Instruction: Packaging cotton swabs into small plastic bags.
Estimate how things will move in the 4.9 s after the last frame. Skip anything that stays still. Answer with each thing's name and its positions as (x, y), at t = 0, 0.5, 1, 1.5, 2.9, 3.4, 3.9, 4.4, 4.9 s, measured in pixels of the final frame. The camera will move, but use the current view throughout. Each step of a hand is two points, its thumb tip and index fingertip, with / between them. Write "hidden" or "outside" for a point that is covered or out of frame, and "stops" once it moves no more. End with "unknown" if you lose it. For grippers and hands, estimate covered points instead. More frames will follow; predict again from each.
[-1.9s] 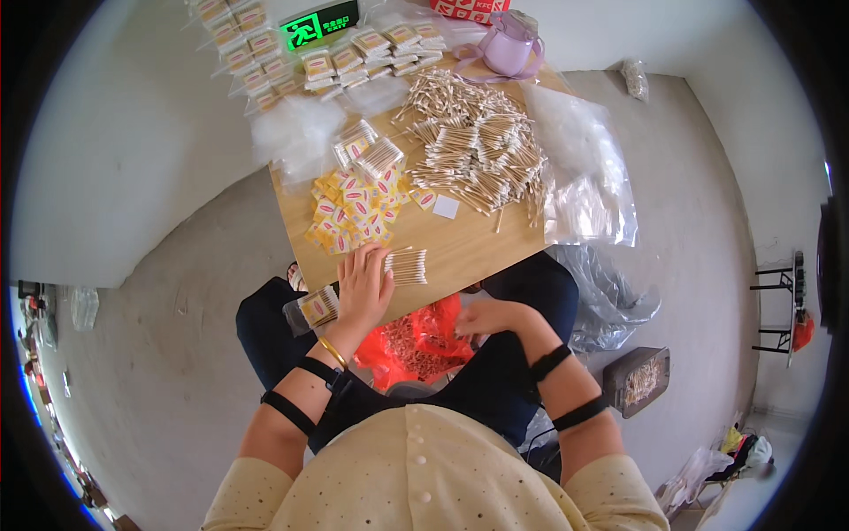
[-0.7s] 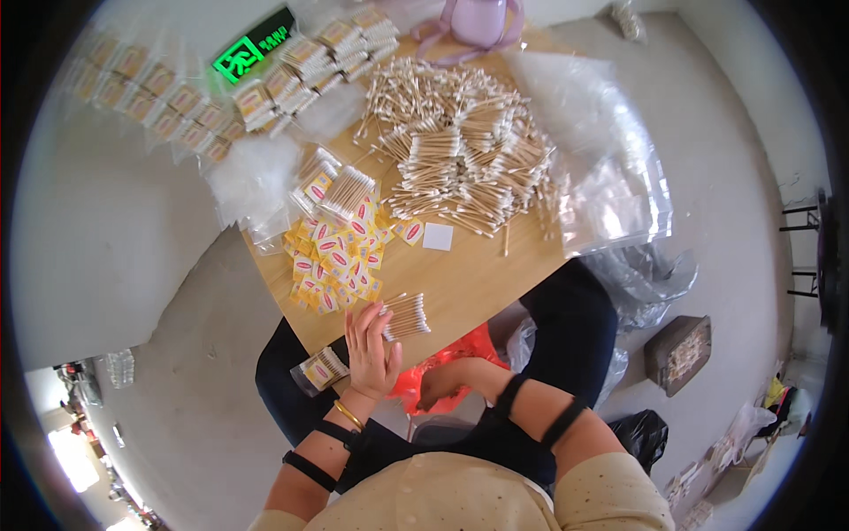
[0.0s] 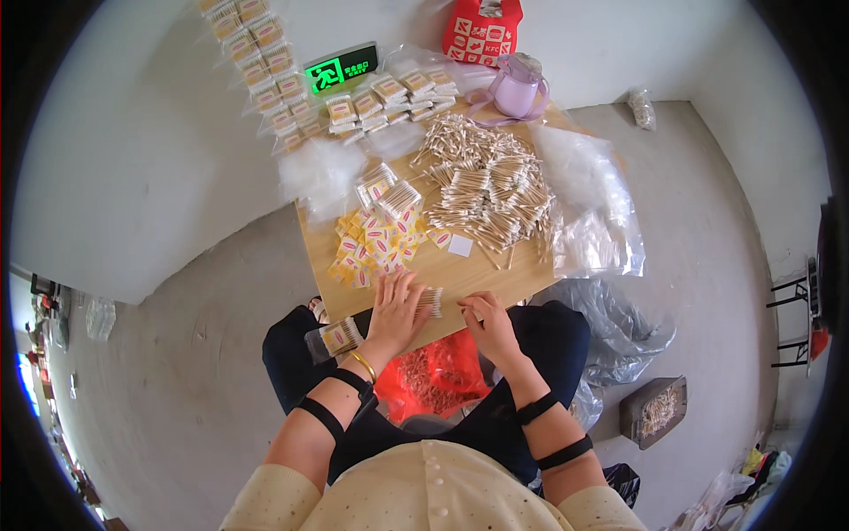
row of cotton swabs: (427, 301) (420, 307) (419, 306) (425, 306) (370, 325) (367, 326) (355, 332) hidden hidden
left hand: (426, 306)/(416, 282) (416, 321)/(390, 284) (433, 324)/(407, 283) (434, 330)/(412, 287) (319, 316)/(335, 322) (307, 319)/(327, 333) (321, 317)/(328, 327) (296, 312)/(303, 316) (434, 348)/(425, 311)
right hand: (465, 315)/(462, 307) (424, 331)/(443, 284) (415, 322)/(429, 281) (430, 323)/(438, 283) (379, 339)/(377, 302) (370, 346)/(379, 300) (355, 356)/(360, 307) (408, 315)/(416, 325) (484, 275)/(477, 307)

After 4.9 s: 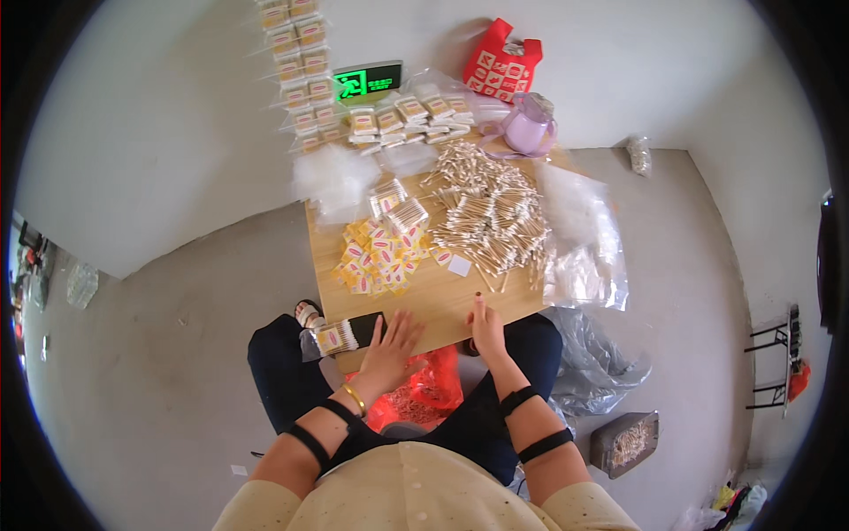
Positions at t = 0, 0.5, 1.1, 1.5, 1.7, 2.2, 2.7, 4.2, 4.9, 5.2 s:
clear swab bag with yellow label: (330, 339) (333, 339) (330, 342) (323, 340) (317, 341) (318, 335) (380, 341) (386, 326) (387, 331) (384, 334)
left hand: (423, 360)/(419, 323) (327, 333)/(298, 320) (337, 335)/(324, 332) (335, 336)/(321, 332) (320, 339)/(316, 334) (320, 346)/(318, 328) (384, 352)/(380, 332) (387, 318)/(376, 323) (377, 318)/(370, 323) (375, 320)/(369, 325)
right hand: (477, 296)/(467, 326) (381, 340)/(376, 325) (356, 349)/(344, 331) (352, 348)/(342, 338) (339, 348)/(333, 341) (335, 329)/(342, 327) (406, 346)/(407, 334) (396, 317)/(408, 317) (394, 327)/(407, 329) (387, 331)/(400, 329)

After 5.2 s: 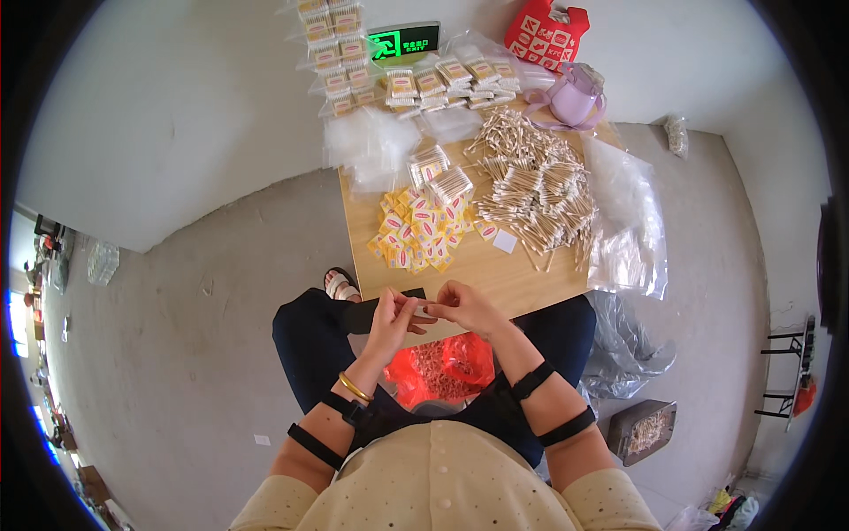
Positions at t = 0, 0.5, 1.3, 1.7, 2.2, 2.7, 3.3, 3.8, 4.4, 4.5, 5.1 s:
clear swab bag with yellow label: (422, 311) (428, 308) (410, 317) (417, 320) (429, 312) (423, 313) (411, 310) (418, 296) (438, 345) (434, 353) (444, 347)
left hand: (413, 296)/(407, 301) (415, 294)/(408, 296) (435, 323)/(433, 311) (441, 328)/(443, 315) (431, 310)/(432, 303) (415, 308)/(408, 310) (424, 319)/(415, 297) (413, 315)/(409, 302) (454, 353)/(449, 324) (460, 358)/(451, 325) (441, 346)/(442, 309)
right hand: (426, 308)/(439, 305) (435, 303)/(442, 302) (433, 306)/(433, 303) (439, 304)/(441, 303) (437, 304)/(443, 299) (435, 306)/(445, 302) (426, 307)/(428, 299) (457, 300)/(460, 293) (441, 324)/(433, 309) (437, 328)/(426, 314) (437, 332)/(422, 321)

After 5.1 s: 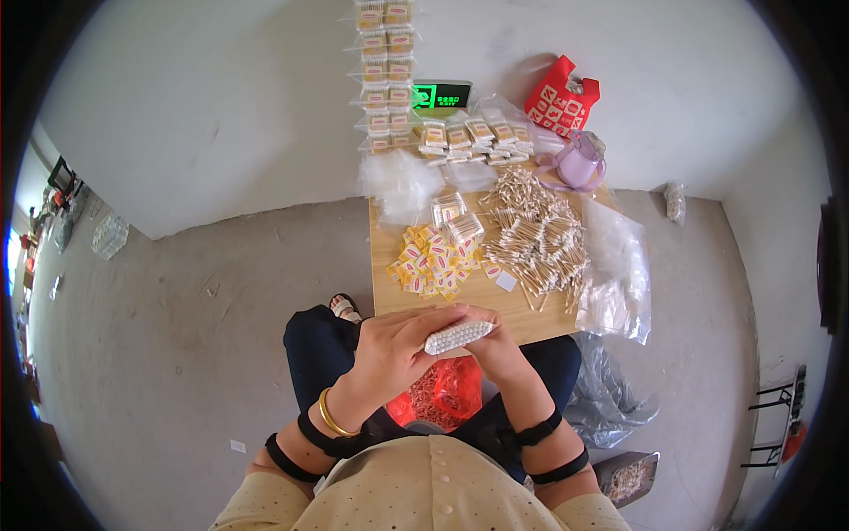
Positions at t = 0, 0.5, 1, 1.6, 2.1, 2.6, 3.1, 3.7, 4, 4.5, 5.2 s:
clear swab bag with yellow label: (458, 337) (429, 282) (451, 244) (443, 129) (449, 131) stops
small clear swab bag: (448, 208) (448, 208) (448, 208) (448, 208) (448, 208) (450, 207) (460, 207) (483, 289) (488, 322) (486, 320) (469, 329)
left hand: (453, 343)/(460, 306) (438, 307)/(442, 302) (453, 260)/(448, 250) (446, 131)/(431, 128) (441, 130)/(430, 126) (440, 225)/(436, 211) (453, 215)/(447, 200) (479, 300)/(473, 275) (484, 336)/(484, 309) (472, 335)/(456, 321) (444, 321)/(437, 315)
right hand: (448, 336)/(437, 324) (448, 311)/(441, 306) (484, 247)/(482, 247) (467, 319)/(468, 316) (465, 320)/(466, 317) (466, 316)/(468, 313) (465, 315)/(467, 312) (488, 302)/(489, 288) (485, 319)/(486, 312) (483, 331)/(489, 331) (486, 320)/(480, 324)

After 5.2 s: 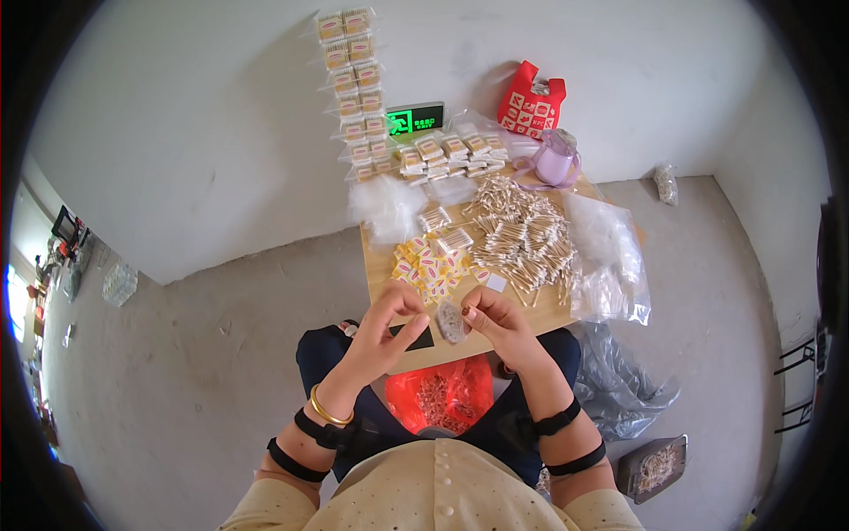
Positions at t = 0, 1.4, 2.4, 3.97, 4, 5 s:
small clear swab bag: (450, 321) (440, 313) (432, 309) (369, 346) stops
small bundle of cotton swabs: hidden hidden (448, 309) (473, 298) stops
yellow paper label: hidden (443, 313) hidden (476, 301) stops
left hand: (425, 315)/(420, 312) (424, 304)/(416, 309) (413, 301)/(404, 304) (384, 369)/(371, 326) (383, 370)/(372, 329) (372, 365)/(369, 333)
right hand: (466, 312)/(462, 317) (461, 285)/(449, 297) (464, 289)/(455, 306) (381, 354)/(384, 352) (380, 355)/(383, 353) (414, 357)/(408, 360)

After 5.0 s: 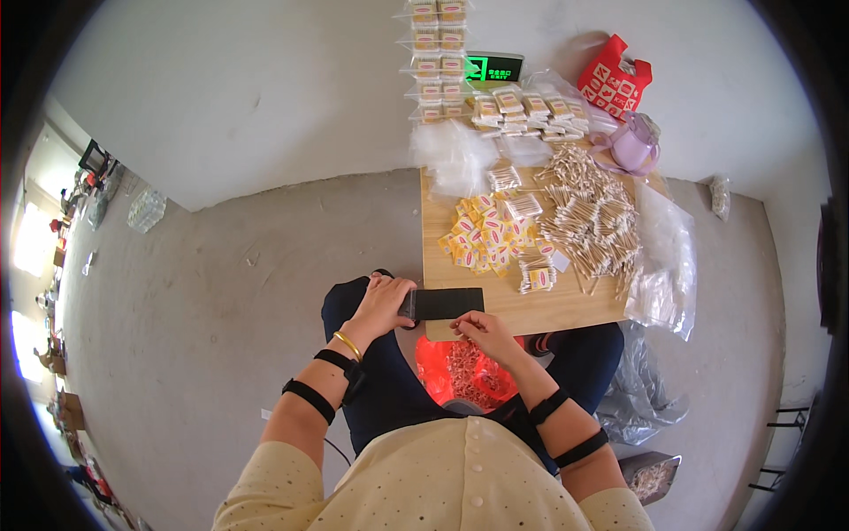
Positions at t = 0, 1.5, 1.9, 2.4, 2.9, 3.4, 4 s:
clear bag full of cotton swabs: (524, 207) (524, 207) (515, 199) (505, 246) (517, 268) (539, 289) (552, 340)
left hand: (410, 324)/(414, 290) (491, 345)/(501, 323) (493, 341)/(502, 324) (500, 260)/(499, 254) (481, 268)/(502, 260) (501, 298)/(511, 273) (507, 340)/(522, 314)
right hand: (459, 324)/(452, 325) (520, 235)/(519, 212) (523, 215)/(514, 201) (516, 251)/(509, 226) (548, 289)/(540, 270) (528, 316)/(539, 277) (532, 348)/(539, 314)

